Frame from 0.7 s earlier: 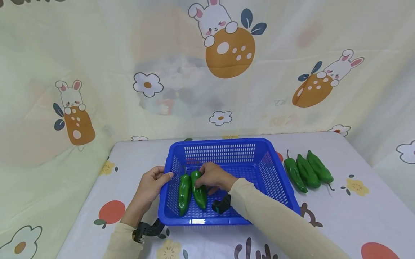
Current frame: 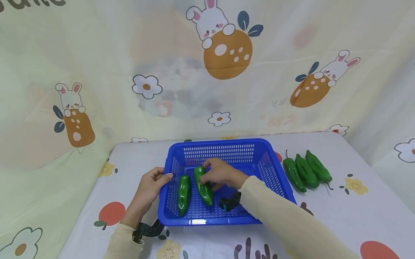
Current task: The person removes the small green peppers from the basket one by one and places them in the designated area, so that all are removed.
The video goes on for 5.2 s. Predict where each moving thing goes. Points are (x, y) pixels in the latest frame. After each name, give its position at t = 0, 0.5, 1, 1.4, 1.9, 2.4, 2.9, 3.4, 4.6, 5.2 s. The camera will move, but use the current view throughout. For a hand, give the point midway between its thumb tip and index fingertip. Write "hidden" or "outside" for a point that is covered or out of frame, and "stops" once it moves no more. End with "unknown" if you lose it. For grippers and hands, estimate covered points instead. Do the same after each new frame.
green pepper: (203, 186) (211, 183) (223, 181) (232, 181) (245, 181) (264, 181) (280, 184) (297, 186) (316, 212) (318, 218)
right hand: (208, 176) (215, 173) (225, 170) (234, 169) (248, 167) (265, 166) (281, 168) (298, 170) (316, 193) (315, 202)

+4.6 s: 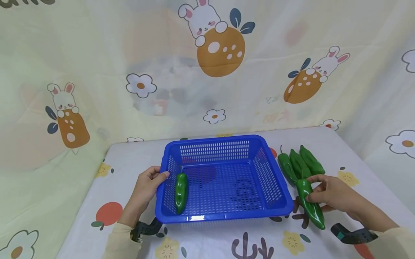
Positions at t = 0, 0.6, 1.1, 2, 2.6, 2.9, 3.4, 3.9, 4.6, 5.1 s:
right hand: (310, 187) (310, 195) (309, 198) (310, 194) (292, 166) (265, 155) (224, 155) (201, 166) (190, 176) (186, 182)

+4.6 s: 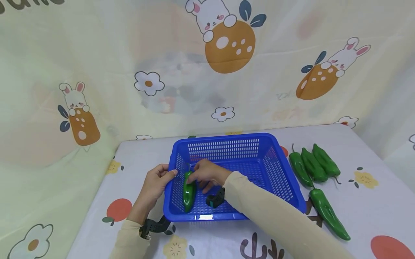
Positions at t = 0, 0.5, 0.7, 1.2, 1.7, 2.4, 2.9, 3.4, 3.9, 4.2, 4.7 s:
green pepper: (189, 192) (188, 192) (189, 192) (189, 192) (197, 189) (216, 178) (225, 173) (236, 171) (246, 171) (256, 170) (273, 169)
right hand: (198, 175) (194, 181) (193, 181) (193, 179) (202, 173) (220, 163) (229, 159) (239, 157) (249, 155) (258, 155) (274, 153)

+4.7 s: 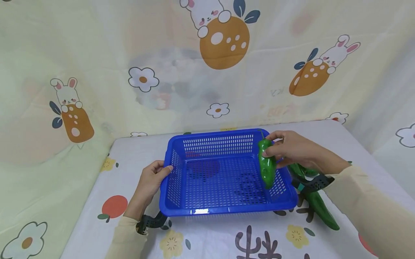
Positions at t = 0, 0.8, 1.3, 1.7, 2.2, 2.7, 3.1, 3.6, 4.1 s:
green pepper: (267, 164) (294, 163) (311, 168) (321, 176) (327, 183) (333, 191) (334, 197) (332, 201) (331, 202)
right hand: (268, 148) (294, 146) (310, 151) (317, 157) (324, 165) (329, 172) (328, 179) (327, 182) (327, 183)

